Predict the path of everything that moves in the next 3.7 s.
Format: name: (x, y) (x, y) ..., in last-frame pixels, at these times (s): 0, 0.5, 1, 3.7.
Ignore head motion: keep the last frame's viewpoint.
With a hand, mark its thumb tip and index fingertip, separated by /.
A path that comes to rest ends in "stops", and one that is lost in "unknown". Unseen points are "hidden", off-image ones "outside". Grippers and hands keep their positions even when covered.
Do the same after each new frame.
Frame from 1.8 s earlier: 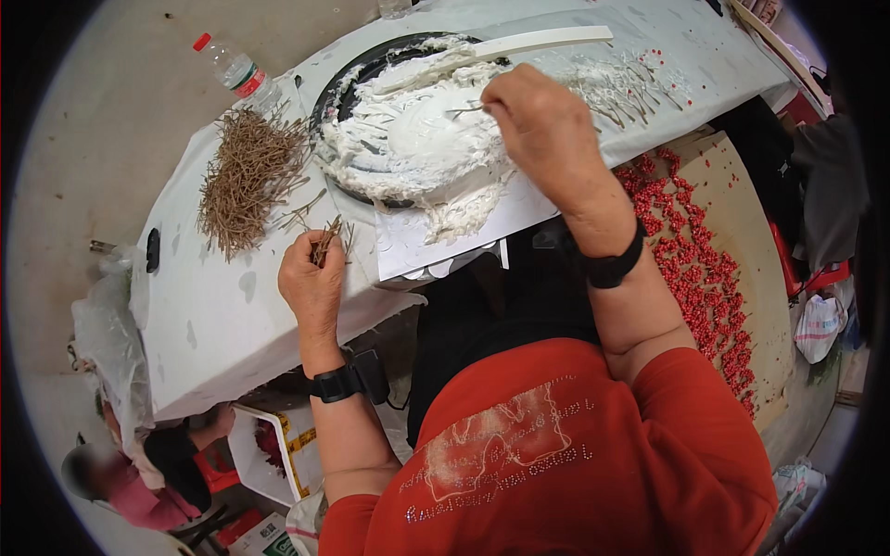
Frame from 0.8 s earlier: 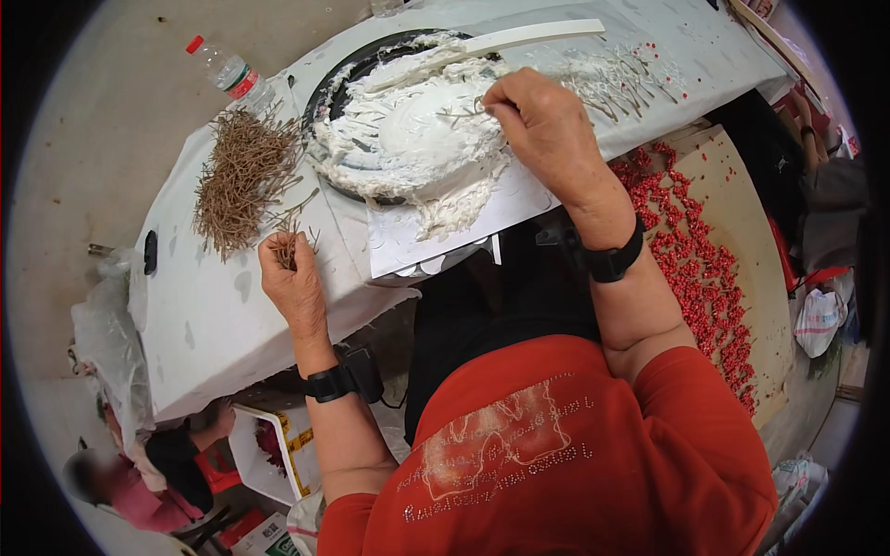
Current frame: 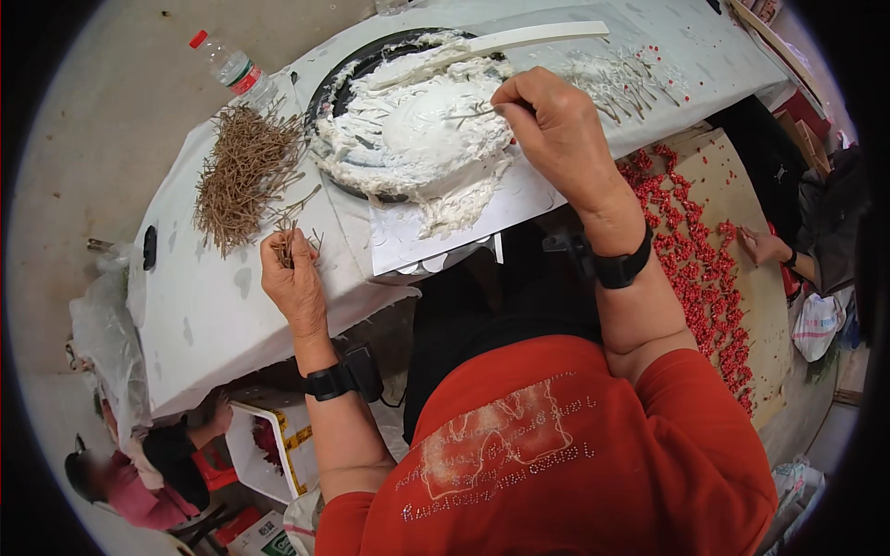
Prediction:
forked brown twig: (473, 113) (445, 141) (477, 116) (468, 95)
right hand: (506, 108)/(505, 101) (483, 131)/(478, 123) (507, 102)/(502, 93) (512, 102)/(508, 93)

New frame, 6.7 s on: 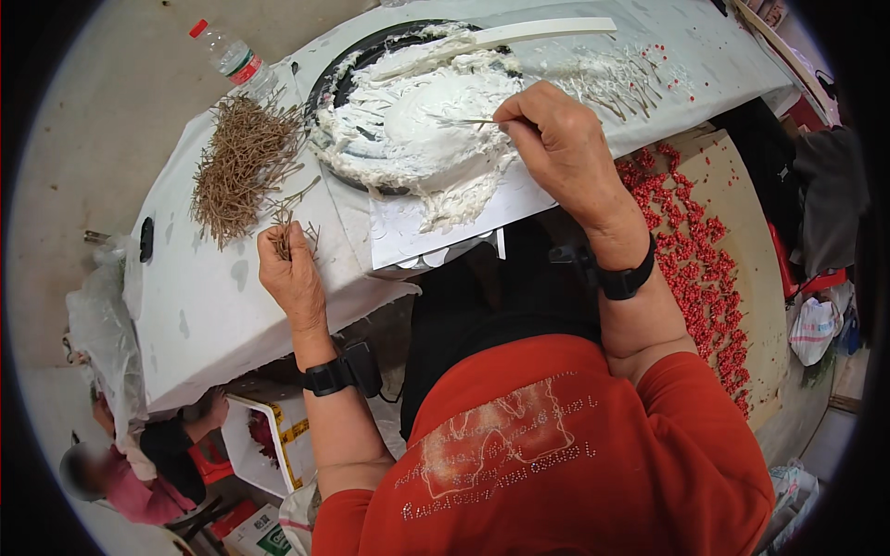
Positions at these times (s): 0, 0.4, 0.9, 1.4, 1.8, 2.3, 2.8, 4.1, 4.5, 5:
small bunch of brown twigs: (282, 239) (281, 238) (282, 239) (273, 247) (274, 243) (271, 244) (279, 248) (267, 216) (236, 147) (244, 128)
forked brown twig: (469, 121) (466, 109) (490, 117) (664, 38) (684, 83) (670, 86) hidden hidden hidden hidden
forked brown twig: hidden hidden hidden hidden hidden hidden hidden (465, 129) (512, 111) (531, 74)
left hand: (293, 224)/(293, 235) (292, 224)/(293, 235) (292, 224)/(294, 236) (285, 229)/(286, 239) (284, 230)/(285, 238) (281, 232)/(282, 241) (287, 229)/(285, 235) (230, 189)/(242, 191) (202, 134)/(221, 130) (216, 110)/(242, 106)
right hand: (516, 120)/(509, 114) (519, 110)/(512, 104) (535, 105)/(525, 97) (691, 73)/(693, 64) (704, 102)/(705, 96) (692, 101)/(690, 97) (665, 120)/(659, 105) (515, 144)/(506, 139) (566, 130)/(555, 122) (579, 89)/(568, 79)

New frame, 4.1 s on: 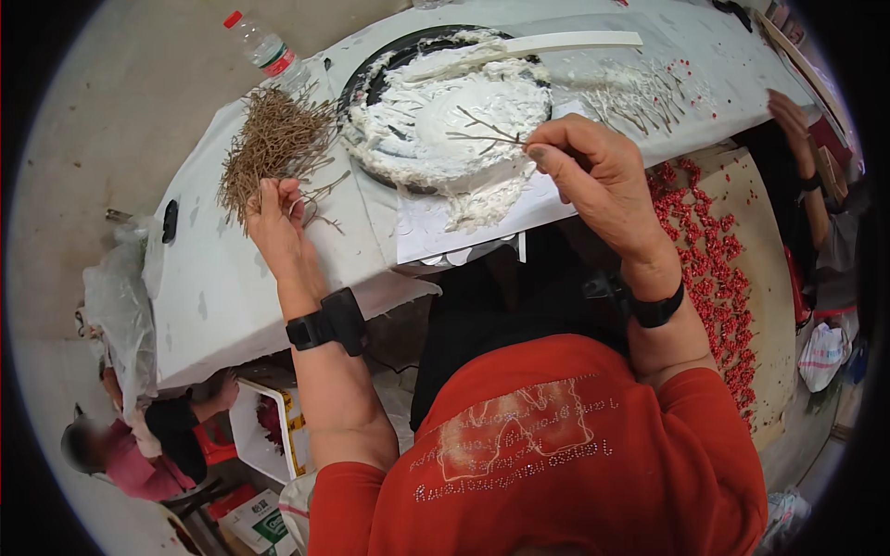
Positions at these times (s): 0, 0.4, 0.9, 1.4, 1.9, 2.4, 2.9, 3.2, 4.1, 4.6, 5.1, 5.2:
small bunch of brown twigs: (295, 206) (268, 138) (276, 119) (282, 113) (282, 120) (282, 127) (275, 133) (273, 133) (274, 139) (271, 141) (278, 131) (278, 131)
forked brown twig: (494, 135) (539, 120) (558, 85) (578, 70) (563, 63) (356, 290) (319, 304) (321, 293) (496, 88) (498, 115) (468, 79) (465, 80)
left hand: (260, 178)/(271, 181) (234, 123)/(254, 120) (250, 100)/(275, 98) (251, 94)/(289, 92) (273, 81)/(313, 93) (247, 92)/(291, 95) (233, 100)/(277, 96) (228, 104)/(269, 100) (244, 108)/(282, 111) (248, 120)/(278, 117) (254, 105)/(293, 96) unknown
right hand: (541, 152)/(533, 146) (590, 140)/(580, 133) (604, 102)/(594, 91) (608, 98)/(604, 89) (594, 95)/(589, 84) (398, 252)/(370, 242) (351, 275)/(329, 269) (353, 260)/(338, 257) (530, 105)/(522, 95) (539, 112)/(533, 104) (512, 82)/(500, 72) (506, 87)/(496, 78)

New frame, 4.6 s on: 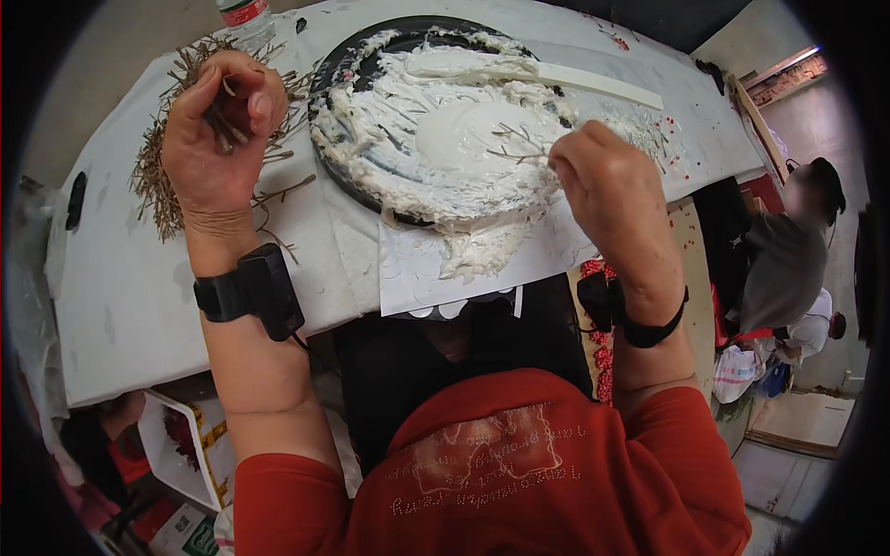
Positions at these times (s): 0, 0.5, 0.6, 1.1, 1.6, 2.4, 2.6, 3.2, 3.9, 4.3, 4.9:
small bunch of brown twigs: (227, 114) (236, 99) (237, 99) (239, 99) (241, 99) (237, 101) stops
forked brown twig: (521, 147) (513, 101) (505, 100) (481, 136) (531, 117) (532, 147) (520, 157) (552, 133) (524, 182) (564, 141) (524, 178)
left hand: (201, 73)/(248, 78) (214, 52)/(274, 52) unknown
right hand: (568, 159)/(567, 150) (562, 123)/(561, 109) (550, 124)/(549, 112) (525, 156)/(518, 149) (587, 141)/(572, 128) (579, 156)/(578, 144) (572, 171)/(568, 162) (598, 160)/(596, 153) (576, 187)/(566, 185) (605, 170)/(611, 160) (580, 182)/(580, 175)

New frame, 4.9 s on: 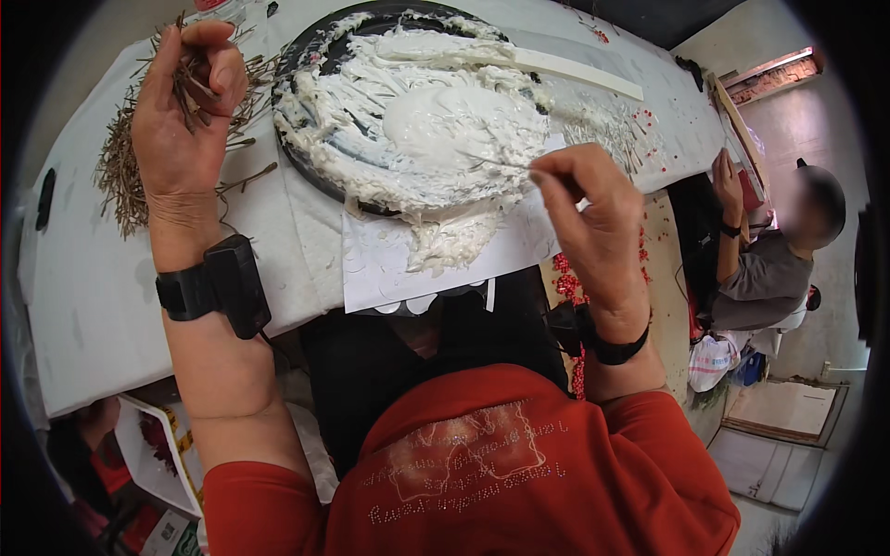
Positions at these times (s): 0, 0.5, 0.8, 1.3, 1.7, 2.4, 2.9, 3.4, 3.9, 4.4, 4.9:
small bunch of brown twigs: (191, 81) (185, 78) (189, 81) (189, 78) (190, 75) (189, 78) (178, 90) (185, 100) (187, 97) (194, 86) (203, 74)
forked brown twig: (498, 163) (487, 143) (490, 144) (543, 131) (514, 147) (519, 151) (524, 152) (677, 132) (656, 152) (645, 157) hidden
left hand: (167, 37)/(227, 27) (165, 36)/(222, 24) (170, 36)/(220, 29) (172, 34)/(222, 28) (171, 35)/(225, 29) (165, 38)/(223, 30) (158, 46)/(201, 47) (173, 48)/(202, 61) (175, 50)/(203, 64) unknown
right hand: (557, 168)/(557, 160) (553, 155)/(545, 147) (542, 166)/(535, 157) (582, 155)/(577, 145) (562, 164)/(558, 152) (567, 157)/(572, 154) (563, 167)/(563, 162) (691, 155)/(687, 150) (669, 168)/(666, 170) (653, 169)/(652, 170) (679, 170)/(682, 164)

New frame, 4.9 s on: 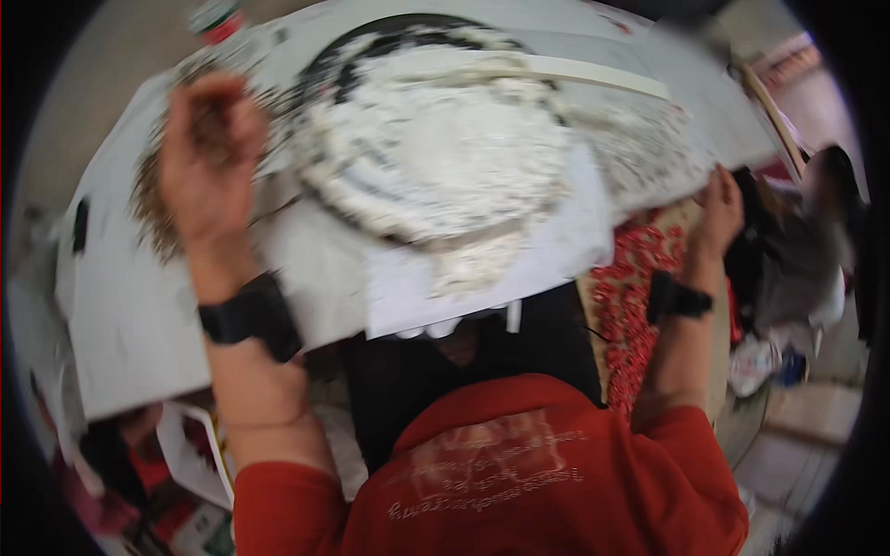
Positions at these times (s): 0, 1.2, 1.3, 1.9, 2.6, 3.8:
small bunch of brown twigs: (211, 128) (235, 129) (227, 128) (233, 136) hidden (224, 137)
forked brown twig: hidden (475, 107) (490, 110) (530, 156) (526, 158) (541, 172)
left hand: (173, 97)/(235, 84) (238, 91)/(300, 47) (227, 87)/(288, 42) (214, 86)/(263, 45) unknown
right hand: (713, 170)/(716, 162) (523, 136)/(520, 127) (541, 137)/(540, 128) (576, 179)/(574, 170) (576, 183)/(573, 172) (591, 199)/(584, 187)

